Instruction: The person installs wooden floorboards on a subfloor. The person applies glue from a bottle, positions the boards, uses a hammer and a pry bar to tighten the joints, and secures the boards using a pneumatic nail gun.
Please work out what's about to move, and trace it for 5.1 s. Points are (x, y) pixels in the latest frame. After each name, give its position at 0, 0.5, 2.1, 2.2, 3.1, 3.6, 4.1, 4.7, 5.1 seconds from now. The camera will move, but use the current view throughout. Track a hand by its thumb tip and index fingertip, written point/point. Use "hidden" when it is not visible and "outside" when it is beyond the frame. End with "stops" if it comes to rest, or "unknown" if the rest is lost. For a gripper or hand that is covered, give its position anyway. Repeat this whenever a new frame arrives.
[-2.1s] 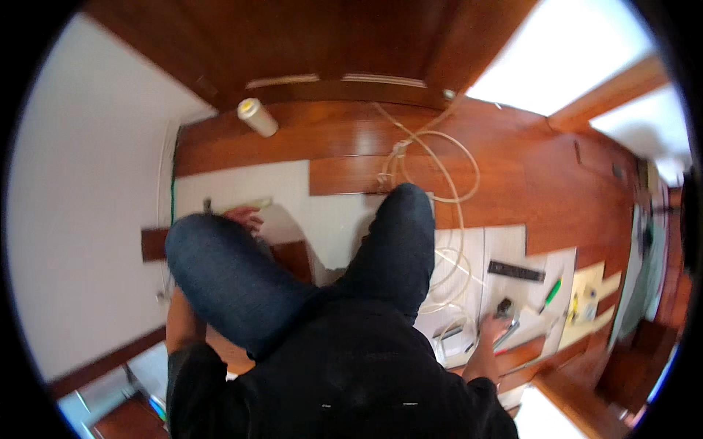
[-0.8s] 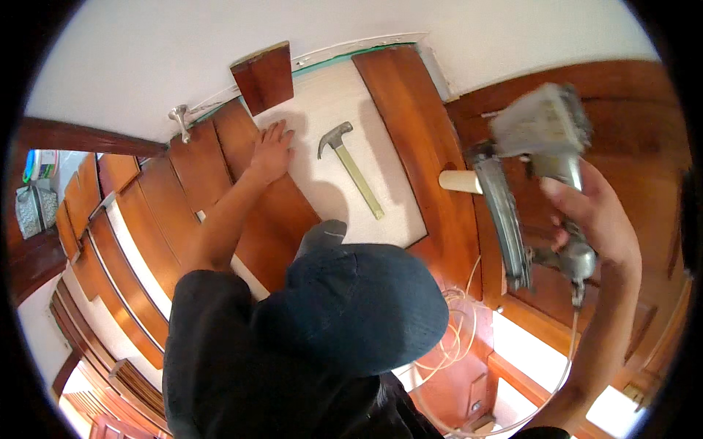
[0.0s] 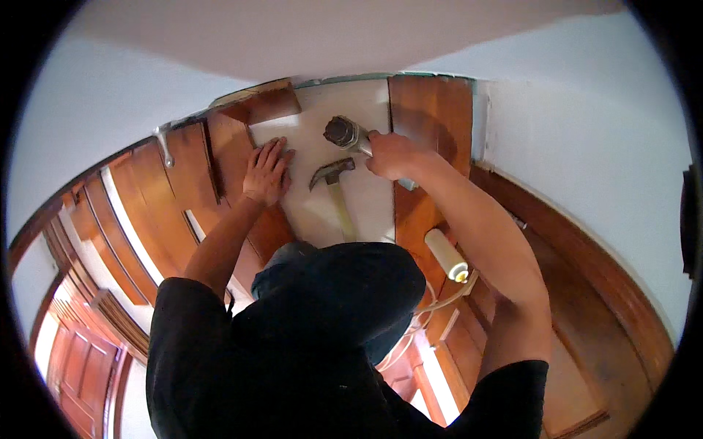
gray pneumatic nail gun: (354, 139) (373, 142) (390, 145) (392, 145) (388, 126) (388, 122) (384, 131) (416, 212) (379, 188)
left hand: (285, 175)/(290, 152) (282, 173)/(290, 148) (281, 178)/(279, 167) (281, 178)/(279, 168) (292, 190)/(290, 190) (300, 200)/(299, 198) (301, 200)/(299, 196) (300, 206)/(294, 192) (295, 205)/(293, 196)
right hand: (372, 163)/(377, 149) (389, 161)/(394, 148) (406, 162)/(396, 150) (408, 162)/(398, 150) (408, 143)/(397, 128) (407, 140)/(392, 117) (402, 145)/(394, 129) (431, 241)/(431, 230) (385, 205)/(383, 190)

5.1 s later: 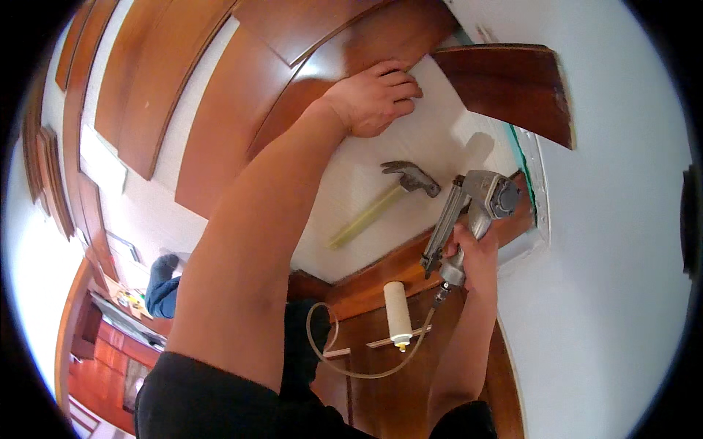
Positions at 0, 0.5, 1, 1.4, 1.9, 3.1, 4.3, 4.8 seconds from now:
gray pneumatic nail gun: (470, 214) (473, 225) (249, 400) (166, 313) (125, 270) hidden hidden hidden
short wooden floorboard piece: (297, 22) (297, 22) (297, 22) (297, 22) (297, 22) (297, 22) outside outside
left hand: (393, 114)/(403, 108) (392, 109)/(403, 107) (364, 132)/(379, 131) (171, 169)/(185, 155) (219, 129)/(245, 109) (43, 136)/(53, 120) outside outside
right hand: (457, 230)/(464, 217) (451, 240)/(460, 228) (233, 408)/(245, 402) (141, 326)/(155, 329) (117, 264)/(129, 270) (256, 348)/(263, 344) (328, 223)/(349, 224) (334, 222)/(354, 224)

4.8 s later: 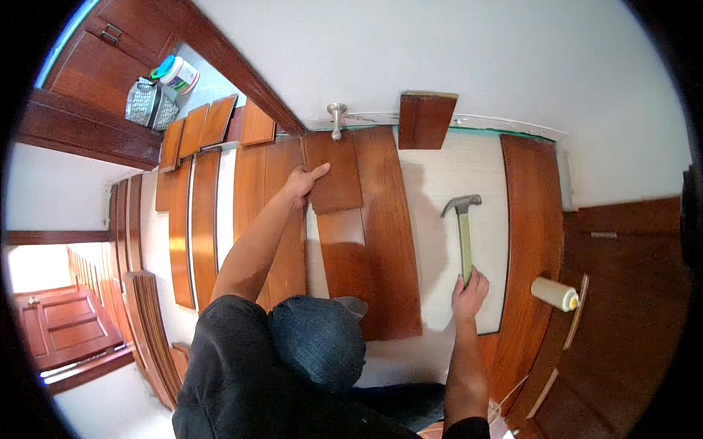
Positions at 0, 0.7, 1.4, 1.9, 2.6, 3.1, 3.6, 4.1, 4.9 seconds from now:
short wooden floorboard piece: (334, 171) (278, 230) (257, 228) stops
long wooden floorboard: (390, 230) (396, 232) (399, 210) (401, 266) (438, 272) (513, 318) (494, 298) (488, 292) (301, 337)
long wooden floorboard: (344, 247) (344, 247) (353, 211) (365, 249) (347, 247) (391, 288) (414, 302) (403, 292) (201, 373)
left hand: (326, 164)/(319, 173) (264, 220)/(249, 211) (358, 256)/(361, 251) (358, 250)/(363, 255) (333, 270)/(355, 256) (356, 302)/(378, 267) (366, 309)/(379, 278) (368, 304)/(382, 272) (281, 348)/(300, 333)
right hand: (462, 278)/(474, 267) (411, 293)/(429, 289) (432, 288)/(445, 290) (414, 341)/(424, 331) (415, 385)/(429, 380) (424, 323)/(432, 318) (410, 312)/(417, 303) (403, 310)/(410, 296) (380, 328)/(384, 315)

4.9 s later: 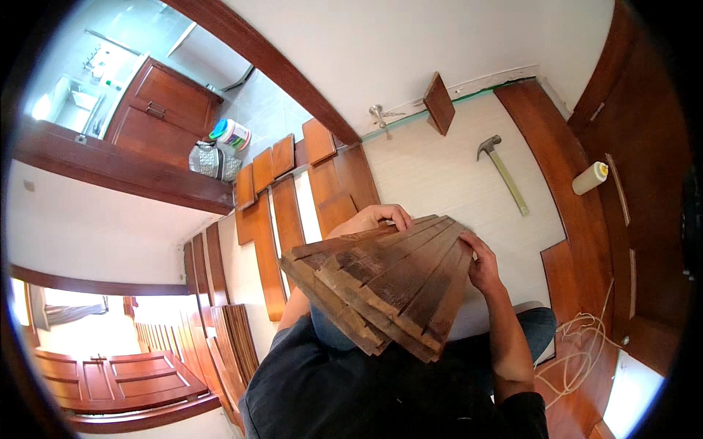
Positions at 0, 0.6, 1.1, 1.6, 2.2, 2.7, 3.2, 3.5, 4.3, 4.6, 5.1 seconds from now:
long wooden floorboard: (401, 285) (471, 162) (543, 176) (524, 168) (521, 170) (526, 173) (524, 171) (525, 170) (529, 171) (545, 195) (545, 202)
long wooden floorboard: (324, 280) (373, 256) (370, 226) (360, 223) (392, 214) (378, 215) (365, 215) (368, 212) (362, 206) (333, 197) (446, 165)
left hand: (390, 246)/(402, 233) (388, 222)/(406, 217) (375, 208)/(397, 201) (358, 210)/(379, 199) (355, 202)/(365, 194) (374, 204)/(386, 198) (388, 202)/(390, 199) (390, 207)/(386, 198) (404, 206)/(399, 195) (410, 207)/(408, 197) (427, 206)/(425, 194)
right hand: (465, 254)/(463, 235) (515, 255)/(521, 243) (567, 201)/(572, 200) (544, 177)/(547, 180) (520, 188)/(530, 179) (537, 243)/(526, 246) (543, 249)/(535, 240) (541, 248)/(531, 241) (518, 250)/(511, 253) (541, 229)/(545, 228) (544, 211)/(564, 204)

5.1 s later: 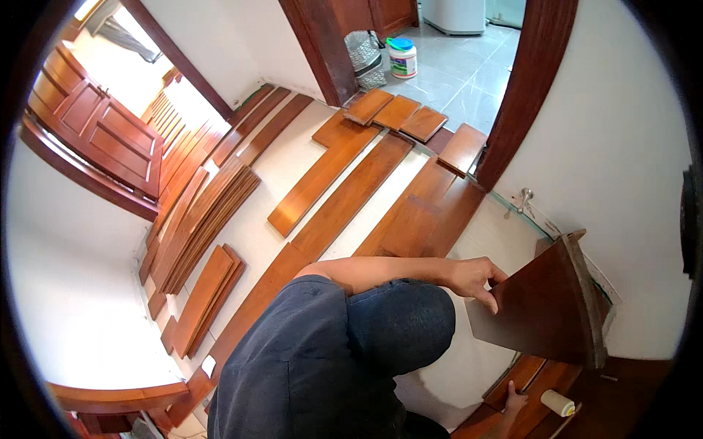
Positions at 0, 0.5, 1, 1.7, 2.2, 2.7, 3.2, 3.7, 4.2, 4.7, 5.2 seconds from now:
long wooden floorboard: (520, 375) (515, 379) (513, 399) (594, 397) (538, 373) (575, 366) (584, 392) (593, 318) (558, 266) (421, 235) (463, 235)
long wooden floorboard: (538, 307) (543, 325) (544, 356) (536, 362) (526, 321) (555, 322) (565, 338) (566, 372) outside (542, 404) (523, 399)
left hand: (496, 312)/(503, 301) (497, 322)/(507, 311) (499, 337)/(511, 326) (504, 345)/(512, 335) (496, 328)/(515, 308) (509, 331)/(530, 306) (509, 332)/(530, 306) (539, 322)/(546, 322) (534, 253)/(531, 245) (415, 221)/(405, 222) (495, 274)/(508, 265)
right hand: (514, 382)/(526, 393) (514, 378)/(514, 384) (490, 414)/(500, 411) (519, 388)/(526, 386) (486, 356)/(501, 344) (488, 357)/(511, 343) (496, 352)/(520, 358) (499, 367)/(513, 370) outside (515, 428)/(520, 427) (523, 413)/(526, 414)

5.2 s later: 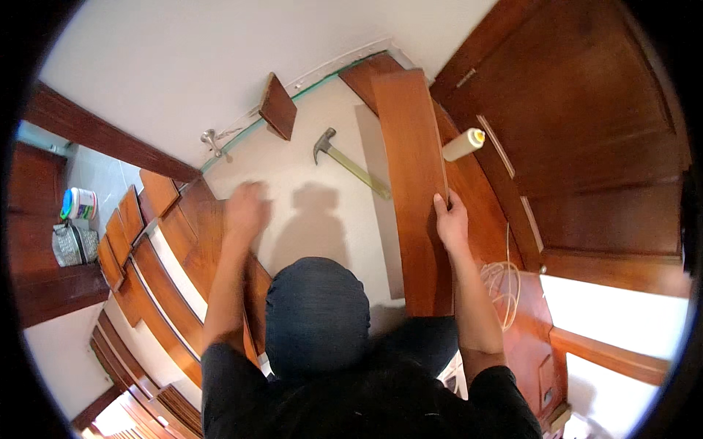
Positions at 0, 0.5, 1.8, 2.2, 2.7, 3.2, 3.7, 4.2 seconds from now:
claw hammer with yellow-green handle: (348, 164) (325, 191) (300, 224) stops
long wooden floorboard: (417, 192) (404, 186) (368, 153) (368, 153) (362, 151) (357, 140) (354, 142) (365, 145)
left hand: (261, 205)/(257, 187) (318, 183)/(316, 181) (329, 115)/(331, 120) (328, 121)/(331, 129) (337, 138)/(326, 153) (343, 132)/(331, 140) (354, 120)/(344, 125) (348, 113)/(343, 118)
right hand: (435, 195)/(440, 188) (430, 189)/(431, 188) (405, 219)/(385, 224) (409, 216)/(392, 225) (412, 224)/(400, 236) (395, 150)/(408, 133) (393, 156)/(403, 136) (374, 185)/(380, 170)

